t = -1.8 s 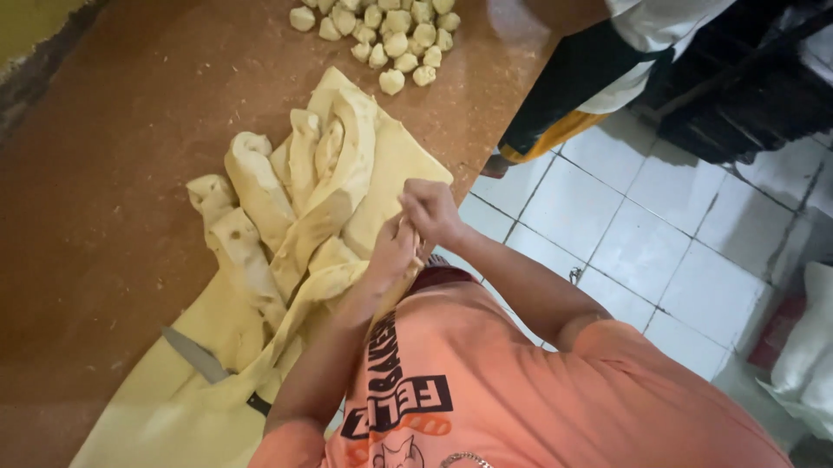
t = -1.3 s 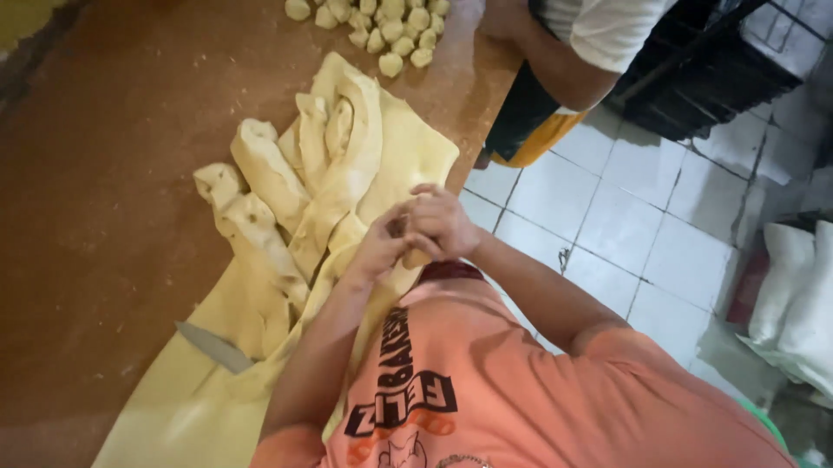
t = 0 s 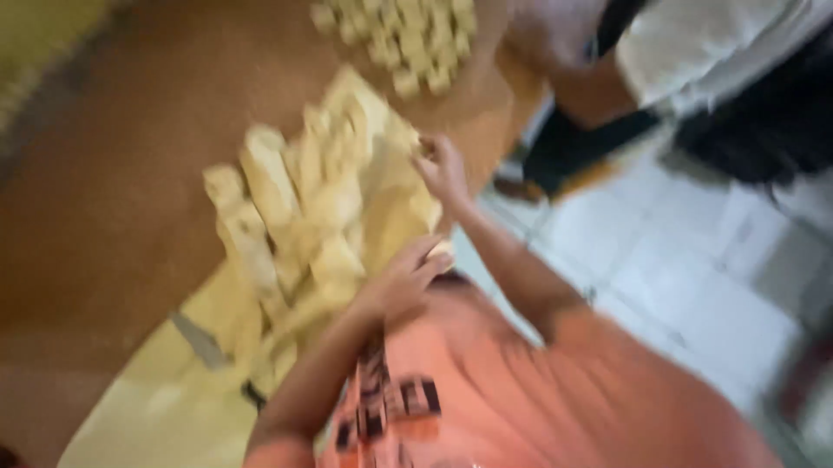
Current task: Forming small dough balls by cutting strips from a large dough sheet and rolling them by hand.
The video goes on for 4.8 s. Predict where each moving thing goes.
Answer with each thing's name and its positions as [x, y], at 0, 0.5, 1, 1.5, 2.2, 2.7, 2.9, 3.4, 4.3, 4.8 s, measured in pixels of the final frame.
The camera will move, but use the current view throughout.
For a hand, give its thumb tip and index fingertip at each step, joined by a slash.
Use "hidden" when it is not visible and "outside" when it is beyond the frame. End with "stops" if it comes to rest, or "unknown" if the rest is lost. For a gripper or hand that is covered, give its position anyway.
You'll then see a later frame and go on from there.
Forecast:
long dough rope: [332, 302] [320, 304] [350, 253] [366, 235] [344, 267] [388, 252] [345, 281] [371, 181] [396, 256] [393, 270]
left hand: [454, 248]/[456, 244] [380, 209]/[394, 238] [366, 263]/[359, 231] [375, 226]/[379, 240] [340, 208]/[361, 241] [396, 262]/[398, 246] [354, 246]/[365, 242] [384, 148]/[396, 184] [390, 209]/[402, 233] [405, 241]/[405, 216]
right hand: [408, 152]/[422, 139] [363, 209]/[374, 217] [355, 225]/[364, 209] [354, 189]/[372, 210] [324, 218]/[327, 218] [398, 172]/[404, 150] [333, 259]/[335, 253] [371, 133]/[387, 151] [376, 200]/[385, 213] [373, 241]/[377, 244]

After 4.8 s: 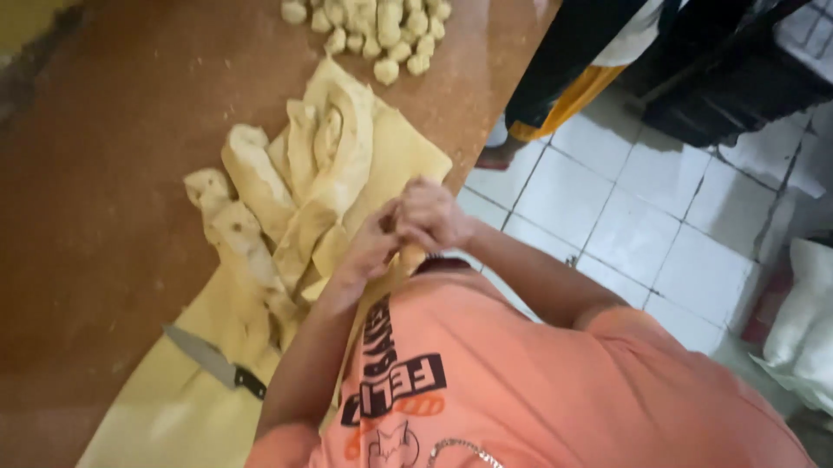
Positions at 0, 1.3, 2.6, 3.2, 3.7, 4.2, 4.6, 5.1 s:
long dough rope: [410, 257] [399, 248] [392, 266] [420, 205] [424, 232] [407, 234] [410, 274] [417, 242]
left hand: [414, 231]/[410, 206] [415, 237]/[414, 251] [390, 256]/[392, 253] [425, 189]/[429, 212] [416, 228]/[414, 180] [415, 218]/[421, 237] [410, 273]/[416, 220] [424, 234]/[440, 230]
right hand: [394, 226]/[395, 230] [388, 176]/[394, 184] [372, 239]/[391, 239] [392, 154]/[415, 168] [406, 209]/[424, 208] [398, 185]/[413, 203] [421, 249]/[406, 224] [413, 187]/[427, 202]

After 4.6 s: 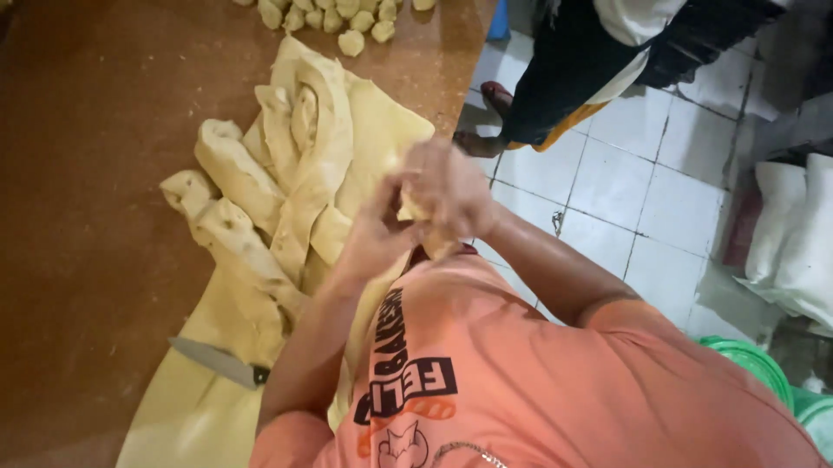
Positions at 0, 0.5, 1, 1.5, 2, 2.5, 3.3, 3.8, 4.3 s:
long dough rope: [423, 224] [420, 198] [449, 194] [426, 187] [436, 209] [425, 186] [460, 180] [495, 174] [472, 174]
left hand: [421, 226]/[418, 171] [425, 189]/[440, 184] [431, 181]/[430, 151] [442, 176]/[434, 195] [420, 172]/[425, 188] [439, 194]/[435, 208] [437, 147]/[446, 172] [494, 156]/[490, 171] [455, 173]/[460, 145]
right hand: [432, 195]/[415, 169] [410, 139]/[425, 153] [445, 164]/[451, 169] [413, 110]/[426, 121] [430, 173]/[440, 175] [420, 135]/[432, 151] [467, 133]/[469, 132] [435, 107]/[441, 121] [470, 133]/[457, 140]

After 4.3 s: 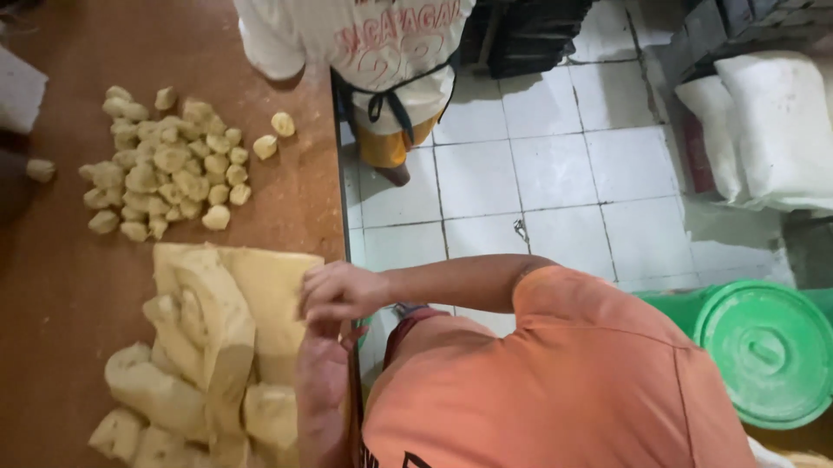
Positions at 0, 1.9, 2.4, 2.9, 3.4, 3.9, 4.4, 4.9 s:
long dough rope: [341, 331] [340, 339] [310, 329] hidden hidden hidden hidden hidden
right hand: [309, 312]/[306, 317] [315, 319]/[324, 338] [301, 315]/[293, 328] [347, 345]/[340, 352] [299, 360]/[290, 354] [255, 314]/[213, 304] [198, 367]/[150, 370] [205, 448]/[159, 467]

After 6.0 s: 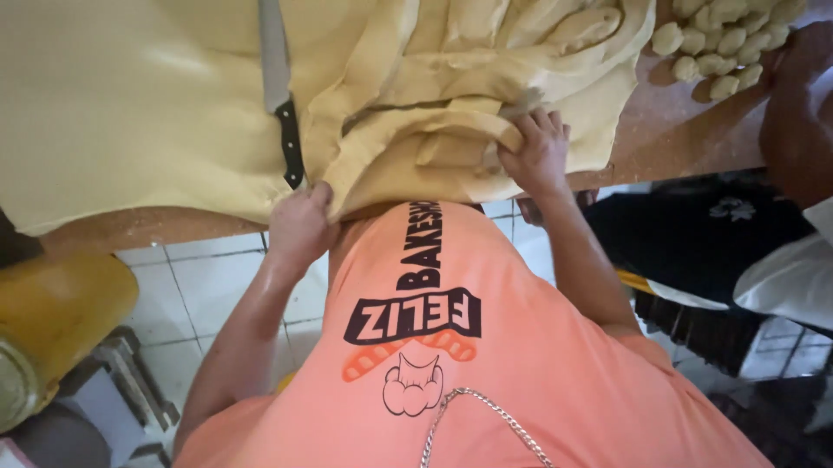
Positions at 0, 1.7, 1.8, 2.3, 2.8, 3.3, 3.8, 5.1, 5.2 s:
narrow dough strip: [410, 121] [491, 151] stops
dimpled dough strip: [364, 58] [388, 38] [391, 39] [384, 92] [380, 26] stops
wide flat dough strip: [495, 72] [495, 72] [495, 72] [510, 73] [527, 75] [548, 77] [457, 91] [588, 102] [588, 102]
short thick dough strip: [471, 23] [471, 23] [471, 23] [471, 23] [471, 23] [471, 23] [471, 23] [523, 0] [500, 27]
left hand: [334, 225]/[324, 200] [353, 147]/[309, 127] [351, 142]/[309, 119] [201, 154]/[205, 78] [382, 103]/[385, 62] [436, 133]/[429, 116] [242, 147]/[194, 106] [556, 68]/outside [538, 108]/[561, 45]
right hand: [498, 147]/[511, 121] outside outside [545, 27]/outside unknown

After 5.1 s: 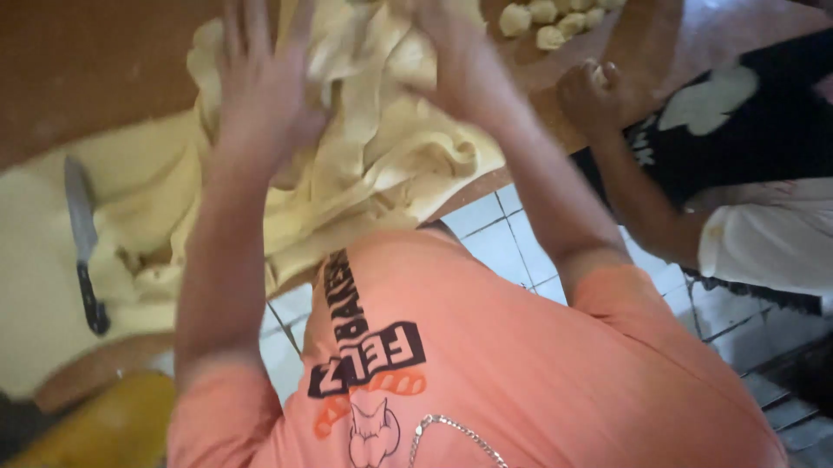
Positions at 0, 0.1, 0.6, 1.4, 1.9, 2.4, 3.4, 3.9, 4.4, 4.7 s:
narrow dough strip: [384, 189] [384, 189] [434, 176] [407, 177] [369, 153] [375, 137] [345, 138] [381, 160] [304, 203] [303, 217]
short thick dough strip: [325, 52] [317, 85] stops
left hand: [350, 106]/[321, 22] [360, 143]/[339, 86] [433, 208]/[432, 144] [358, 206]/[359, 183] [301, 199]/[291, 189] [285, 165]/[278, 142] [434, 165]/[442, 114] [466, 144]/[467, 152] [377, 217]/[396, 211] [372, 228]/[365, 263]

